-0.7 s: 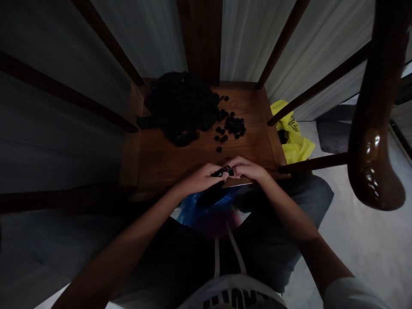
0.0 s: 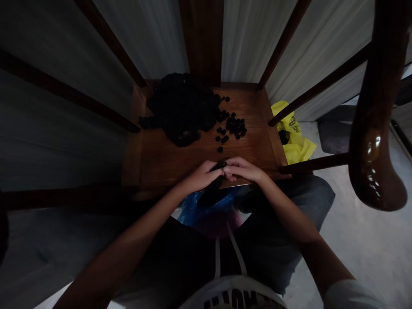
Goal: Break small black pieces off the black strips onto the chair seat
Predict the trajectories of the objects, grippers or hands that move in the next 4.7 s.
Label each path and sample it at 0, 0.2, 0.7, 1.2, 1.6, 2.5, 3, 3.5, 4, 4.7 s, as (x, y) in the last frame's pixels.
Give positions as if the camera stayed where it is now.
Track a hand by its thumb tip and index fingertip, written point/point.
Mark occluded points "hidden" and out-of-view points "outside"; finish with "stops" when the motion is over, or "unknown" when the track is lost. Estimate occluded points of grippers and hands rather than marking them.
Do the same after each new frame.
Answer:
small black piece: hidden hidden hidden (237, 158) (233, 143) (236, 141) stops
left hand: (224, 171)/(222, 179) (225, 172)/(223, 180) (230, 174)/(222, 182) (220, 161)/(216, 171) (224, 161)/(222, 164) (219, 158)/(219, 160) (221, 160)/(219, 161) (221, 160)/(220, 160) (221, 161)/(220, 162) (226, 169)/(222, 168)
right hand: (226, 170)/(226, 177) (227, 171)/(231, 177) (235, 173)/(230, 178) (239, 156)/(235, 158) (233, 147)/(233, 141) (223, 166)/(230, 170) (227, 167)/(230, 171) (227, 169)/(230, 172) (225, 170)/(229, 171) (221, 172)/(226, 170)

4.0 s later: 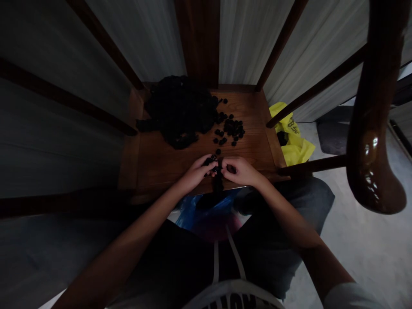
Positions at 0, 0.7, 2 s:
left hand: (219, 163)/(218, 164) (224, 172)/(220, 171) (221, 174)/(219, 179)

